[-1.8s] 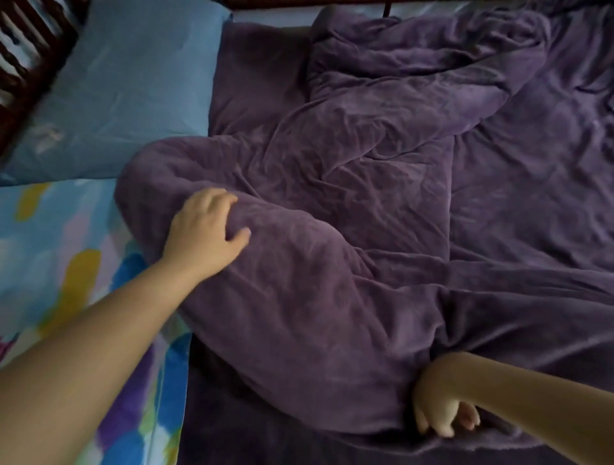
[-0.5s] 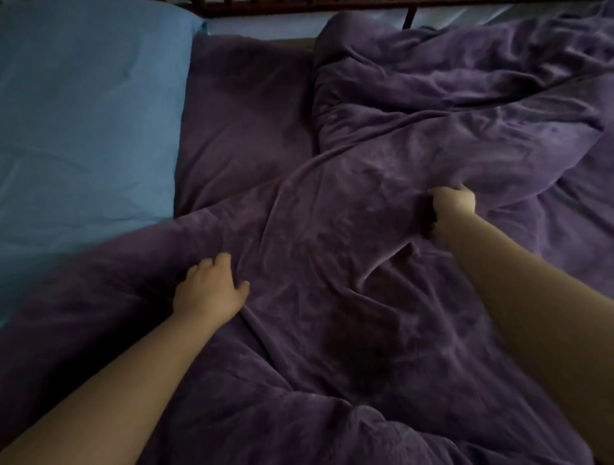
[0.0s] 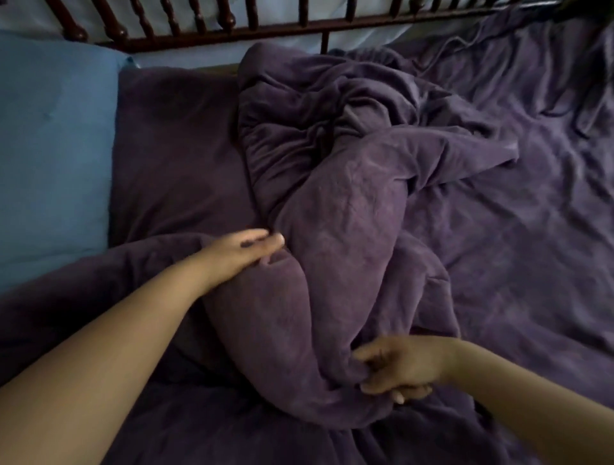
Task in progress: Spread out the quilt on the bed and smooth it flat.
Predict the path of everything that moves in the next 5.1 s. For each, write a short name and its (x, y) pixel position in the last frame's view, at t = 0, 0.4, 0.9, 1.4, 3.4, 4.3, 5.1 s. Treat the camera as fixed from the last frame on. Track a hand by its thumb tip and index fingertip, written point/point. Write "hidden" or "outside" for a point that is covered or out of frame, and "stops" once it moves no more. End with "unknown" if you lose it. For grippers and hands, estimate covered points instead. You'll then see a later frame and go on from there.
purple plush quilt: (369, 259) (358, 265) (357, 277) hidden (18, 159) (28, 230) outside
left hand: (282, 238)/(267, 223) (256, 327)/(263, 318) (203, 310)/(226, 295) unknown
right hand: (359, 391)/(360, 394) (375, 172)/(385, 197) (406, 210)/(393, 219) unknown

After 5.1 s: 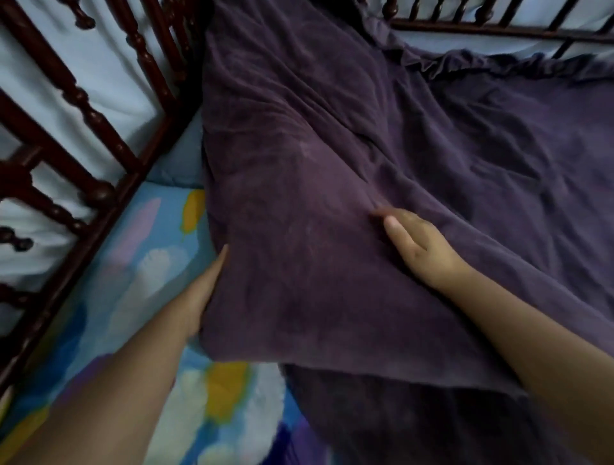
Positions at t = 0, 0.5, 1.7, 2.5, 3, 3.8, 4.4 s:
purple plush quilt: (413, 211) (538, 323) outside hidden outside hidden outside
left hand: (232, 243)/(266, 261) (262, 357)/(262, 318) outside unknown
right hand: (379, 214)/(370, 217) outside/(391, 386) outside unknown

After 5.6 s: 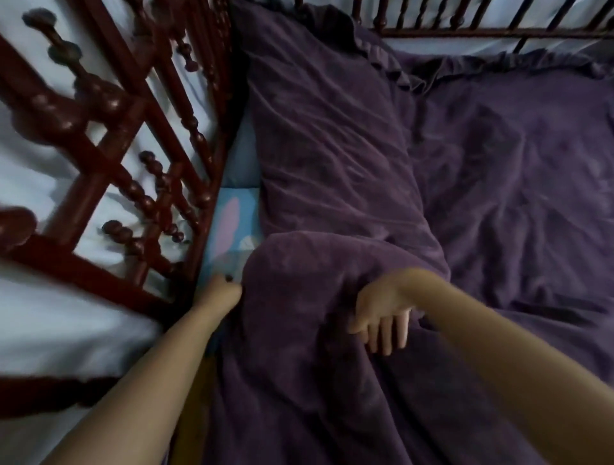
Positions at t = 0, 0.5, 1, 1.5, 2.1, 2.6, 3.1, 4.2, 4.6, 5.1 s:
purple plush quilt: (422, 249) (398, 161) (375, 139) (368, 66) (363, 119) (370, 95) (392, 118) (403, 80) (376, 118) (376, 138)
left hand: (239, 284)/(240, 286) (295, 151)/(270, 157) (291, 123)/(280, 117) outside (259, 10)/(250, 27) (310, 81)/(313, 74) (286, 139)/(292, 125) (272, 6)/outside (282, 104)/(249, 105) (237, 127)/(211, 120)
right hand: (349, 329)/(365, 349) (360, 167)/(393, 154) (365, 126)/(375, 136) outside (322, 122)/(332, 108) (385, 77)/(381, 83) (382, 96)/(400, 106) outside (314, 124)/(328, 115) (302, 138)/(306, 139)

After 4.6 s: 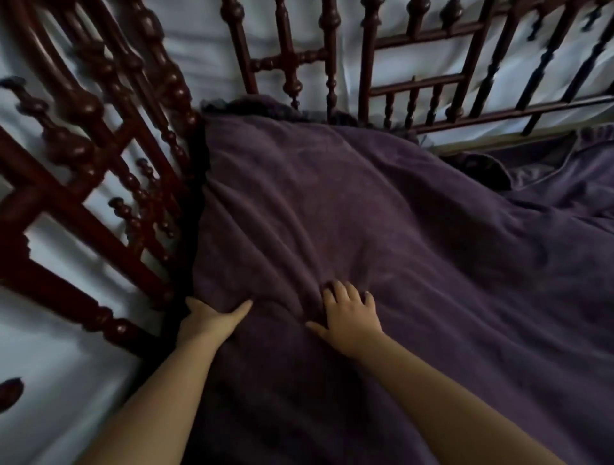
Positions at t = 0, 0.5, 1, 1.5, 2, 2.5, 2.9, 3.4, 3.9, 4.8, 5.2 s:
purple plush quilt: (403, 288) (419, 339) outside hidden hidden hidden hidden hidden hidden hidden hidden
left hand: (250, 299)/(200, 301) (173, 371)/(128, 366) outside unknown
right hand: (308, 319)/(326, 289) (291, 364)/(298, 347) outside unknown

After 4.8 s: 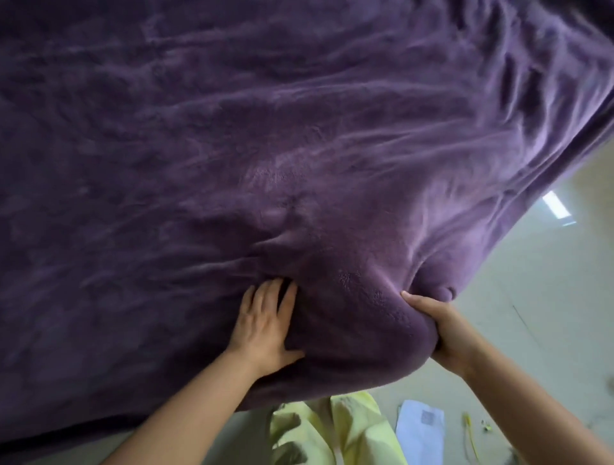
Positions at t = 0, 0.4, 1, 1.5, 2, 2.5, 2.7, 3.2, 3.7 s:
purple plush quilt: (269, 182) (298, 194) (300, 181) (305, 188) (267, 156) (265, 154) (274, 121) stops
left hand: (303, 358)/(288, 285) (286, 352)/(290, 360) (275, 310)/(274, 311) (336, 370)/(313, 315) (215, 308)/(251, 289) (284, 319)/(286, 304) (285, 286)/(285, 275) (377, 141)/(372, 131) (404, 27)/(390, 18)
right hand: (398, 300)/(378, 301) (404, 370)/(420, 385) (383, 279)/(380, 294) (391, 288)/(379, 268) (384, 248)/(374, 241) (438, 358)/(448, 368) (404, 319)/(406, 330) (475, 149)/(481, 129) (456, 35)/(454, 14)

